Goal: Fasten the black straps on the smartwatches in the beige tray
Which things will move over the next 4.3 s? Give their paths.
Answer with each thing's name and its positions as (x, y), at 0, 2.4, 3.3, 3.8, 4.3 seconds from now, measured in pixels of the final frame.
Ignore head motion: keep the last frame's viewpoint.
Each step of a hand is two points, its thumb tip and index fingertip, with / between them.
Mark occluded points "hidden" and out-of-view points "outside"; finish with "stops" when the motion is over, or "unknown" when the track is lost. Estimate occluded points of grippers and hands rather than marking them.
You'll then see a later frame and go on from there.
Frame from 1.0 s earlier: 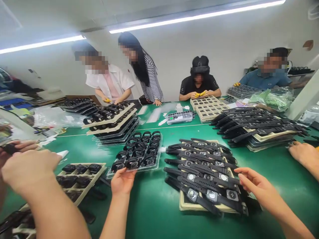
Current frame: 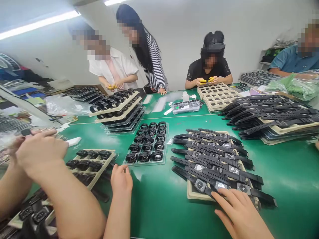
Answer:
black smartwatch with strap: (200, 186) (210, 160) (208, 168) (202, 166) (201, 166)
right hand: (221, 207)/(214, 195) (218, 150)/(213, 154) (212, 159)/(206, 156) (209, 159)/(204, 164) (206, 157)/(203, 164)

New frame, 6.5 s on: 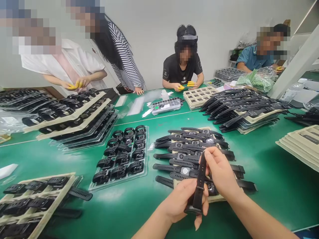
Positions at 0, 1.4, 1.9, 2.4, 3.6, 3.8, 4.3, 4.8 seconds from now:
black smartwatch with strap: (196, 198) (191, 171) (183, 172) (188, 176) (194, 173) (192, 171) (194, 169) (193, 172)
left hand: (197, 178)/(206, 196) (189, 180)/(193, 177) (175, 168)/(177, 158) (184, 175)/(183, 168) (194, 183)/(195, 171) (192, 179)/(196, 170) (192, 178)/(190, 169) (195, 182)/(198, 174)
right hand: (204, 150)/(204, 158) (194, 174)/(184, 166) (190, 183)/(183, 164) (191, 185)/(183, 162) (204, 170)/(197, 170) (198, 170)/(192, 169) (199, 167)/(194, 168) (198, 170)/(190, 166)

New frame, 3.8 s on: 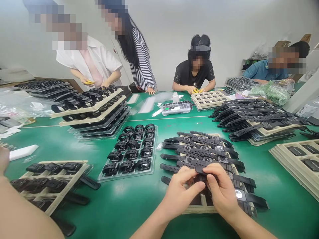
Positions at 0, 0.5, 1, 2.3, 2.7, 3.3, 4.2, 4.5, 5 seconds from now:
black smartwatch with strap: (202, 175) (205, 174) (203, 177) (203, 181) (204, 183) (201, 183) (199, 178) (198, 178) (196, 176)
left hand: (202, 183)/(206, 175) (202, 183)/(200, 173) (204, 187)/(208, 179) (204, 190)/(203, 182) (204, 188)/(201, 178) (203, 189)/(204, 178) (202, 185)/(198, 173) (200, 184)/(199, 174) (202, 182)/(198, 172)
right hand: (209, 175)/(203, 173) (210, 172)/(205, 172) (209, 175)/(201, 169) (212, 178)/(204, 178) (216, 179)/(207, 178) (209, 178)/(202, 180) (208, 177)/(202, 175) stops

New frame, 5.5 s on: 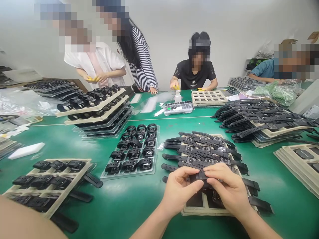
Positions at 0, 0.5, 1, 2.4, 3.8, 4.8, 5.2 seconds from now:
black smartwatch with strap: (199, 178) (198, 178) (200, 179) (192, 199) (194, 203) stops
black smartwatch with strap: hidden hidden hidden hidden (199, 175) (186, 178) (190, 178)
small black watch screen cover: hidden hidden hidden hidden (227, 193) (219, 184) (205, 201)
left hand: (203, 182)/(199, 172) (204, 184)/(200, 173) (204, 181)/(204, 172) (170, 198)/(178, 196) (196, 158)/(187, 154) (172, 157)/(192, 159) (171, 164)/(189, 156)
right hand: (209, 177)/(204, 176) (206, 178)/(200, 173) (204, 183)/(197, 171) (196, 202)/(192, 197) (203, 215)/(198, 210) (221, 181)/(218, 178) (213, 187)/(209, 190)

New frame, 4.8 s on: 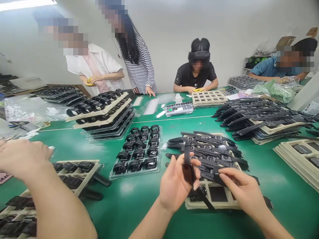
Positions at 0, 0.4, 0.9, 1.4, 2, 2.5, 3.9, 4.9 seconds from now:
black smartwatch with strap: (189, 173) (193, 173) (197, 170) (200, 176) (200, 176) (202, 178) (214, 168) (197, 170)
small black watch screen cover: (218, 175) (205, 181) (201, 172) (193, 176) (194, 178) (200, 180) hidden hidden
left hand: (176, 154)/(194, 156) (176, 160)/(191, 153) (178, 153)/(198, 148) (181, 160)/(202, 152) (182, 161)/(203, 152) (197, 171)/(205, 157) (208, 175)/(209, 169) (189, 160)/(195, 158)
right hand: (221, 176)/(219, 173) (214, 179)/(211, 182) (213, 167)/(208, 169) (209, 175)/(204, 174) (207, 173)/(202, 175) (210, 161)/(206, 159) (213, 159)/(216, 172) (206, 174)/(200, 161)

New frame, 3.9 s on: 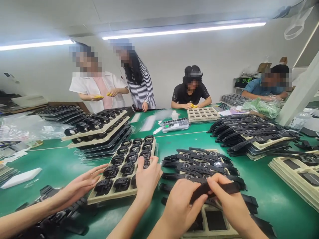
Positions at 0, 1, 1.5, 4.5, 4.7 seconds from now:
black smartwatch with strap: (209, 189) (192, 192) (193, 200) (205, 215) (211, 215)
left hand: (204, 197)/(204, 190) (183, 181)/(191, 179) (186, 184)/(195, 180) (210, 212)/(213, 222) (218, 224)/(217, 234)
right hand: (208, 179)/(212, 194) (201, 197)/(194, 181) (198, 201)/(192, 185) unknown

